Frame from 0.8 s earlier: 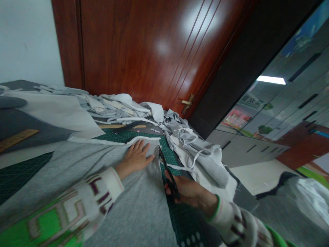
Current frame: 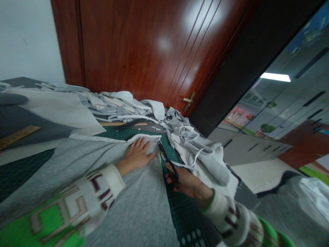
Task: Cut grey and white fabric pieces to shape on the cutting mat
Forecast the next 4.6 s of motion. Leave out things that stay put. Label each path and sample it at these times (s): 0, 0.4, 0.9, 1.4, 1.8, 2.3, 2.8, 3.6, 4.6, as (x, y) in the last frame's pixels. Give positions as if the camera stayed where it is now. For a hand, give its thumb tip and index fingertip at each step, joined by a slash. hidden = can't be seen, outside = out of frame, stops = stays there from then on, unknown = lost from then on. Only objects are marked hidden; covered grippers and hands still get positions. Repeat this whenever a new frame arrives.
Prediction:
black scissors: (169, 167) (168, 166) (168, 165) (168, 165) (168, 165) (167, 159) (167, 158) (168, 158) (166, 155)
right hand: (167, 163)/(167, 174) (166, 163)/(166, 172) (166, 163)/(166, 172) (163, 162)/(167, 171) (164, 162)/(166, 176) (163, 157)/(165, 169) (165, 158)/(165, 167) (165, 158)/(166, 165) (163, 151)/(165, 164)

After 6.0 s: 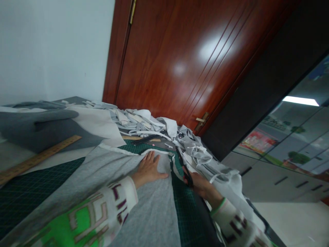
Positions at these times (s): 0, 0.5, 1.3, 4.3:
black scissors: (185, 169) (182, 159) (178, 155) (208, 170)
light grey fabric piece with white back: (144, 207) (145, 198) stops
left hand: (167, 176)/(159, 156) (167, 176)/(158, 156) (167, 177)/(157, 156) (169, 173)/(170, 164)
right hand: (181, 168)/(184, 180) (184, 165)/(187, 169) (182, 160)/(185, 160) unknown

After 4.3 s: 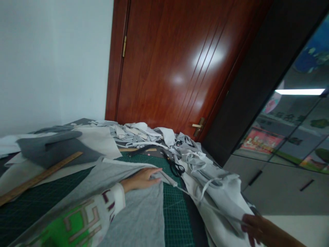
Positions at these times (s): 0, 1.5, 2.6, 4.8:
light grey fabric piece with white back: (136, 206) (122, 190) (141, 172) (138, 169)
thin grey fabric strip: hidden (219, 212) outside hidden
left hand: (160, 181)/(163, 172) (112, 142)/(119, 141) (175, 225)/(177, 235) (173, 221)/(171, 233)

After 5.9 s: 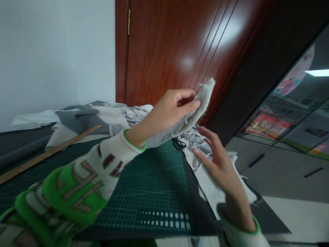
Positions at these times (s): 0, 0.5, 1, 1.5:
light grey fabric piece with white back: (172, 130) (130, 123) (154, 128) (128, 175)
left hand: (200, 104)/(202, 111) outside (76, 17)/(75, 8) (134, 102)/(131, 105)
right hand: (195, 149)/(197, 132) (149, 145)/(150, 148) (193, 120)/(192, 126) (145, 178)/(145, 168)

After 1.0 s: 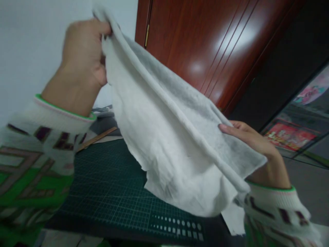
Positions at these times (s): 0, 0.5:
light grey fabric piece with white back: (175, 134) (145, 176)
left hand: (119, 42)/(119, 35) (153, 108)/(151, 111)
right hand: (212, 129)/(210, 134) (158, 180)/(158, 171)

